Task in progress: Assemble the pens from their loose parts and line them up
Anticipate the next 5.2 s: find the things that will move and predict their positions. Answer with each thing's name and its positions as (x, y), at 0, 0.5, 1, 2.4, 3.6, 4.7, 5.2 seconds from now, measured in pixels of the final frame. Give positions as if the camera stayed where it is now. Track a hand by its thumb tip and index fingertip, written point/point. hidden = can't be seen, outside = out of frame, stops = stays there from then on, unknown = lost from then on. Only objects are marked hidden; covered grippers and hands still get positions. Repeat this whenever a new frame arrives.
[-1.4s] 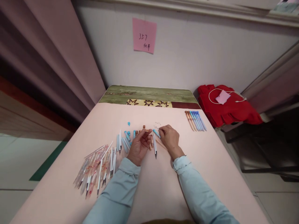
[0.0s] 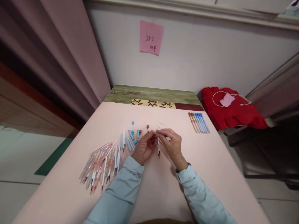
thin white pen refill: (152, 132) (149, 130) (147, 129) (146, 129) (152, 131) stops
left hand: (154, 131)/(153, 132) (149, 130)/(150, 129) (146, 128)/(147, 128) (144, 127)/(148, 127) (145, 128)/(148, 128) stops
right hand: (158, 134)/(157, 132) (177, 127)/(176, 125) (168, 144)/(171, 145) (160, 149)/(161, 151) (163, 136)/(165, 140) (171, 146)/(172, 147) (171, 147)/(173, 147)

